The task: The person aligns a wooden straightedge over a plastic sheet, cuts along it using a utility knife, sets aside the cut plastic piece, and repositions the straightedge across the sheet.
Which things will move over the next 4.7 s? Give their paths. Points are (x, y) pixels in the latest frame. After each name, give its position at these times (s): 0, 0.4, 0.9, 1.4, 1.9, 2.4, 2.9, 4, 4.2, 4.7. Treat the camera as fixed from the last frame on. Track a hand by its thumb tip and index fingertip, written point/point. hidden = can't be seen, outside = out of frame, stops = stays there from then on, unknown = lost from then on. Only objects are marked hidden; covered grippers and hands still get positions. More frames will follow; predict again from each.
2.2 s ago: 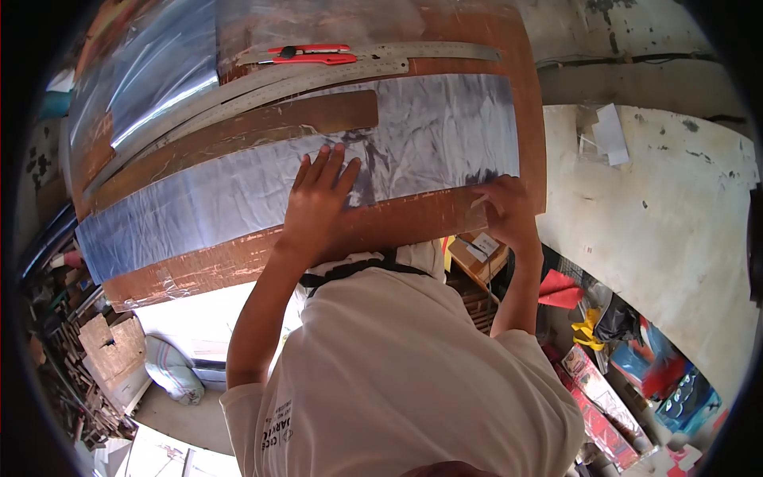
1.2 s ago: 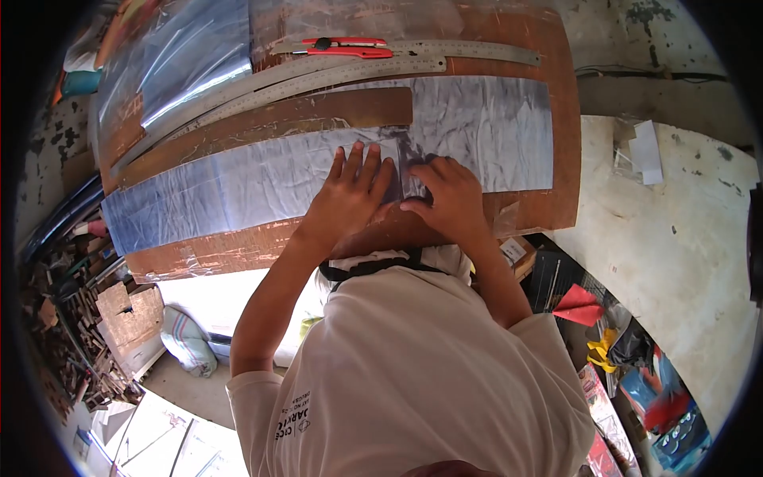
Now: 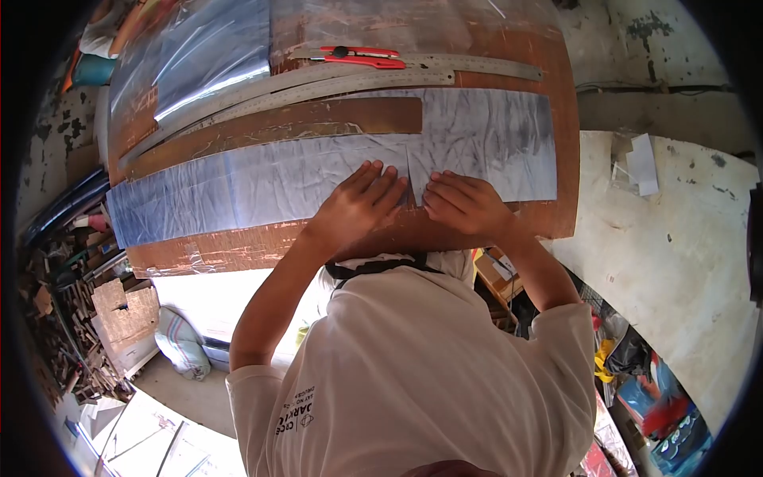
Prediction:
left hand: (390, 206)/(400, 180) (394, 210)/(401, 184) (399, 209)/(402, 185) (399, 208)/(401, 185) (397, 203)/(398, 175) (310, 224)/(284, 197) (275, 248)/(270, 242) (268, 339)/(272, 336) (263, 339)/(267, 337) (247, 329)/(251, 326)
right hand: (432, 204)/(431, 196) (431, 203)/(430, 194) (427, 203)/(424, 199) (419, 204)/(418, 196) (415, 205)/(410, 191) (398, 175)/(390, 170) (311, 224)/(334, 225) (175, 275)/(171, 265) stops

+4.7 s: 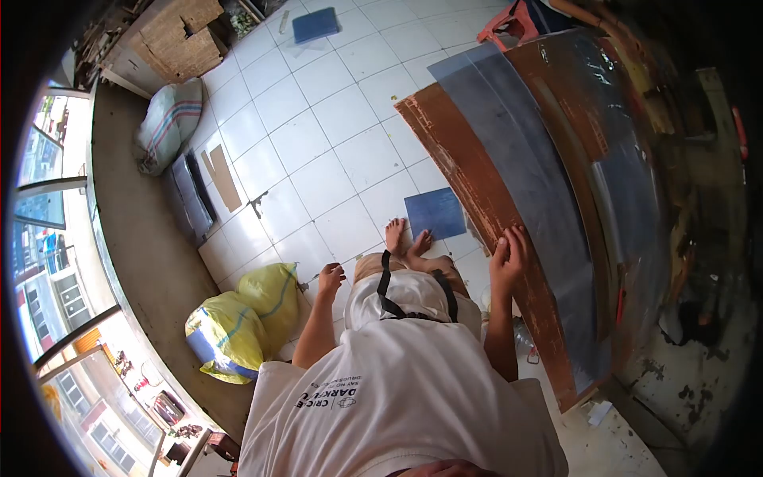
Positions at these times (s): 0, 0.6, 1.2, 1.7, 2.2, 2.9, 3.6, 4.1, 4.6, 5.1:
squarish blue plastic piece: (435, 215) (435, 215) (435, 215) (435, 215) (435, 215) (435, 215) (435, 215) (418, 216) (376, 234) (301, 316)
left hand: (340, 265)/(340, 263) (335, 260)/(335, 260) (340, 268)/(340, 268) (341, 271)/(341, 269) (370, 307)/(369, 304) (385, 318)/(382, 315) (382, 283)/(362, 281) (363, 269)/(347, 269) (370, 294)/(356, 292) (326, 350)/(323, 339)
right hand: (505, 238)/(508, 230) (505, 236)/(507, 229) (504, 235)/(506, 229) (500, 236)/(503, 229) (496, 242)/(498, 234) (461, 265)/(454, 261) (409, 227)/(408, 213) (400, 209)/(393, 196) (383, 233)/(379, 228) (322, 283)/(315, 272)

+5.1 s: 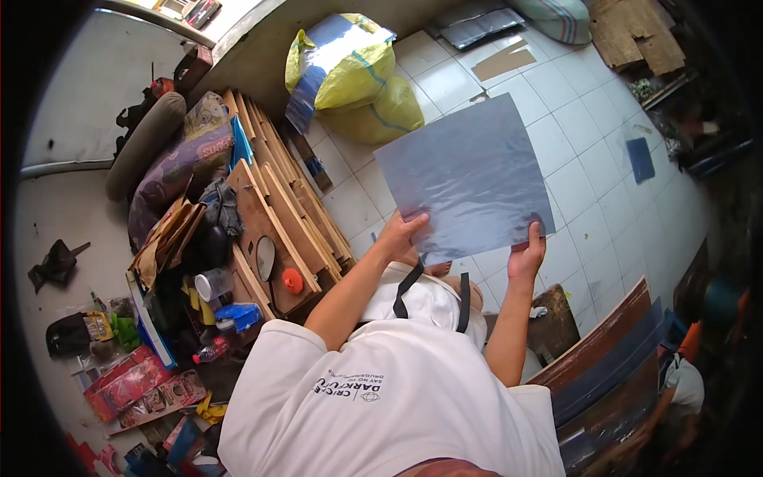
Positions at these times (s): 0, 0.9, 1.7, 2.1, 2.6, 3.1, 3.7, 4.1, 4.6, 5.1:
brown wooden straightedge: (592, 422) (592, 422) (592, 422) (592, 422) (592, 422) (592, 422) (592, 422) (548, 447) (544, 446) (556, 446)
squarish blue plastic piece: (465, 181) (348, 32) (355, 42) stops
left hand: (424, 214)/(426, 205) (299, 105)/(306, 115) (320, 123)/(321, 129) (358, 100)/(360, 104) (465, 191)/(464, 188) (546, 241)/(550, 237) (628, 260)/(631, 247) (630, 280)/(628, 267) (625, 310)/(637, 285) (666, 323)/(673, 311)
right hand: (533, 222)/(534, 210) (358, 20)/(365, 23) (405, 102)/(410, 100) (468, 245)/(463, 245) (396, 335)/(394, 331) (547, 390)/(554, 398) (573, 396)/(582, 396) (512, 457)/(520, 466) (513, 452)/(528, 462) (524, 464)/(528, 466)

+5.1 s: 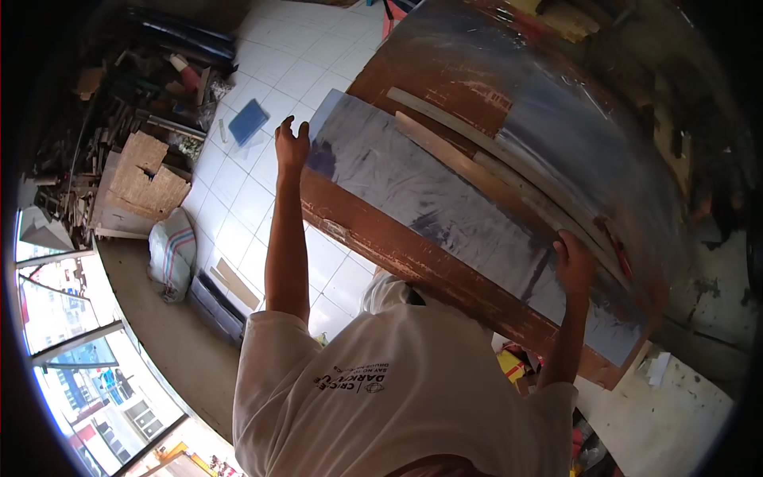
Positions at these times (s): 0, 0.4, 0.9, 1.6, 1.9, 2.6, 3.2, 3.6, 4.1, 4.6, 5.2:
brown wooden straightedge: (519, 210) (539, 293) (537, 320) (517, 268) (504, 252) (431, 209) (416, 201) (407, 198) (404, 198) (410, 199) (452, 225)
long bluish plastic sheet: (471, 224) (495, 243) (501, 246) (496, 227) (501, 224) (492, 236) stops
left hand: (303, 123)/(290, 117) (319, 116)/(312, 120) (336, 119)/(325, 112) (351, 139)/(329, 123) (351, 142)/(333, 127) (335, 161)/(322, 142) (336, 161)/(324, 141) (339, 162)/(326, 142) (341, 163)/(328, 142) stops
right hand: (558, 242)/(561, 232) (553, 304)/(560, 291) (557, 350)/(566, 338) (570, 303)/(573, 293) (555, 279)/(557, 270) (481, 233)/(484, 222) (473, 256)/(489, 235) stops

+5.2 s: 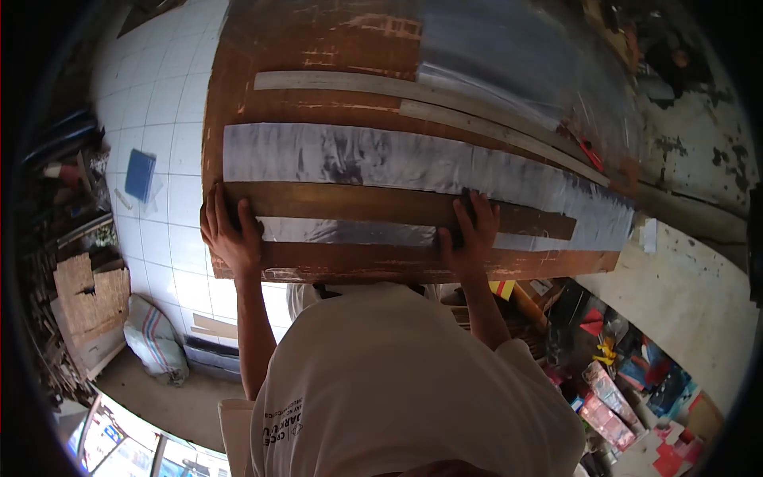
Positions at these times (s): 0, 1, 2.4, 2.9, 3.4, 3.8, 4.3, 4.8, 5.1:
brown wooden straightedge: (405, 206) (447, 209) (443, 208) (438, 207) (406, 206) (401, 202) (385, 204) stops

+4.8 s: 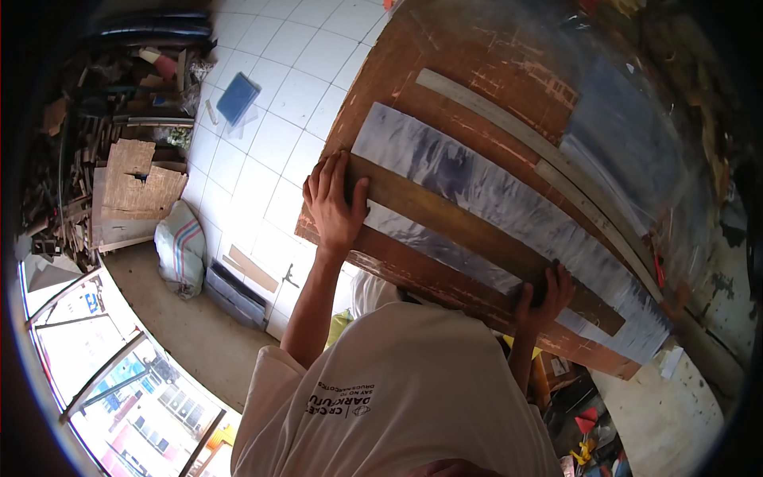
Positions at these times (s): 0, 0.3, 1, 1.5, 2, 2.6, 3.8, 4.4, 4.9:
brown wooden straightedge: (495, 244) (497, 245) (521, 260) (530, 268) (526, 258) (505, 242) (492, 232) stops
left hand: (364, 180)/(343, 153) (364, 180)/(344, 153) (357, 179)/(341, 159) (364, 224)/(343, 178) (370, 215)/(352, 173) (355, 162)/(344, 142) (364, 160)/(353, 141) stops

